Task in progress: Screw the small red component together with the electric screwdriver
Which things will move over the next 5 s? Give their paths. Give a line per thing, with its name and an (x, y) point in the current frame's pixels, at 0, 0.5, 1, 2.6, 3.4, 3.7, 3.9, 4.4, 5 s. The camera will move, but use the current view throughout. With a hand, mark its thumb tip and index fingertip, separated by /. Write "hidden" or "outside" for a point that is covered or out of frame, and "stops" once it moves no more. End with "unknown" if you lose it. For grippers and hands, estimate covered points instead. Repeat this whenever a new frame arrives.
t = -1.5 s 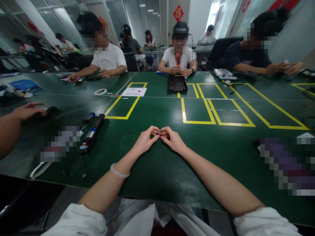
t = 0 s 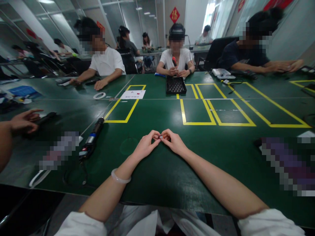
black and blue electric screwdriver: (92, 138) (92, 138) (92, 138) (117, 133) (158, 128) (159, 129) (159, 128) (138, 131) (97, 133)
left hand: (161, 140)/(161, 136) (160, 139)/(161, 135) (160, 139)/(160, 137) (120, 150)/(114, 142) (158, 145)/(156, 133) (159, 144)/(156, 131) (159, 142)/(155, 129) (136, 147)/(132, 134) (98, 147)/(93, 139)

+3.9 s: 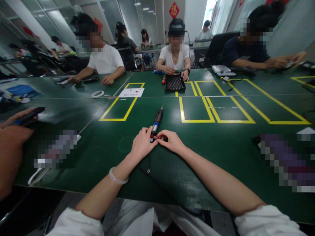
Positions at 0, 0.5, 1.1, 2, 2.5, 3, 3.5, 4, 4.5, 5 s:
black and blue electric screwdriver: (156, 125) (135, 129) (95, 132) (93, 134) (93, 134) (93, 134) (93, 134) (93, 134) (94, 133) (101, 132)
left hand: (157, 140)/(153, 127) (134, 145)/(130, 132) (96, 145)/(90, 138) (154, 136)/(156, 130) (156, 140)/(158, 129) (156, 138)/(158, 134) (156, 138)/(156, 136) (141, 132)/(142, 125) (95, 147)/(89, 143) (104, 147)/(98, 140)
right hand: (158, 140)/(157, 139) (159, 140)/(158, 138) (159, 139)/(158, 138) (159, 141)/(156, 131) (159, 139)/(157, 137) (159, 139)/(158, 137) (158, 138)/(158, 135) (158, 139)/(157, 137) stops

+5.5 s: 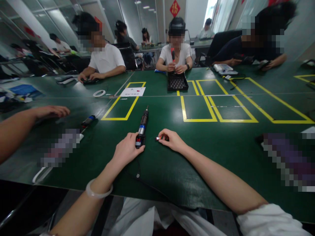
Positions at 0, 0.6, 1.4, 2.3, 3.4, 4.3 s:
black and blue electric screwdriver: (142, 128) (155, 126) (154, 126) (154, 125) (93, 133) (94, 133)
left hand: (143, 145)/(138, 134) (154, 144)/(151, 132) (154, 144)/(151, 132) (154, 139)/(150, 130) (90, 147)/(86, 144) (157, 135)/(159, 132)

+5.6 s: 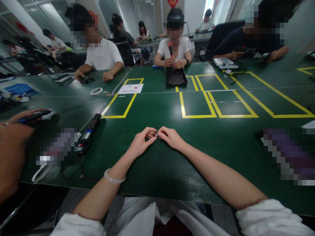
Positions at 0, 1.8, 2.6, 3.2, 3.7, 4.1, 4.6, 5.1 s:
black and blue electric screwdriver: (89, 132) (93, 130) (148, 123) (156, 123) (155, 123) (153, 123) (117, 129) (97, 131)
left hand: (157, 137)/(157, 132) (99, 146)/(92, 141) (148, 141)/(144, 129) (155, 142)/(152, 130) (158, 138)/(152, 130) (152, 139)/(148, 129) (117, 144)/(111, 136) (97, 146)/(92, 141)

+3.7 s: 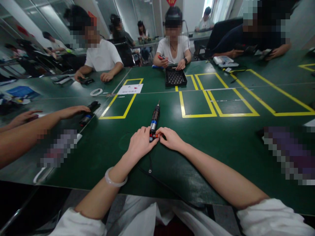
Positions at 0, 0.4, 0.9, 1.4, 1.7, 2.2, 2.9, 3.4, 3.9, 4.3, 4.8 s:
black and blue electric screwdriver: (154, 123) (152, 124) (116, 130) (97, 132) stops
left hand: (157, 138)/(151, 130) (152, 139)/(147, 129) (117, 145)/(110, 137) (97, 148)/(92, 142) (92, 146)/(88, 147) (146, 135)/(150, 131) (154, 136)/(155, 132) (155, 137)/(155, 135) (156, 138)/(156, 133) (155, 137)/(155, 135) (156, 137)/(155, 136)

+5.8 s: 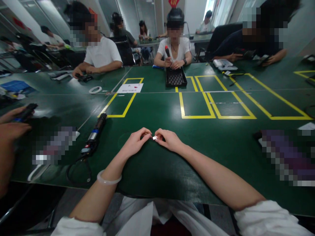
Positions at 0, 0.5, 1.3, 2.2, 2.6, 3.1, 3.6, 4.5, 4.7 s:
black and blue electric screwdriver: (94, 132) (96, 132) (126, 129) (152, 125) (151, 124) (140, 126) (94, 131) (83, 132) (83, 132)
left hand: (151, 135)/(152, 136) (101, 148)/(97, 137) (130, 146)/(124, 133) (152, 142)/(149, 128) (154, 140)/(149, 127) (140, 142)/(135, 130) (95, 145)/(90, 136) (130, 132)/(134, 130) (151, 136)/(153, 129)

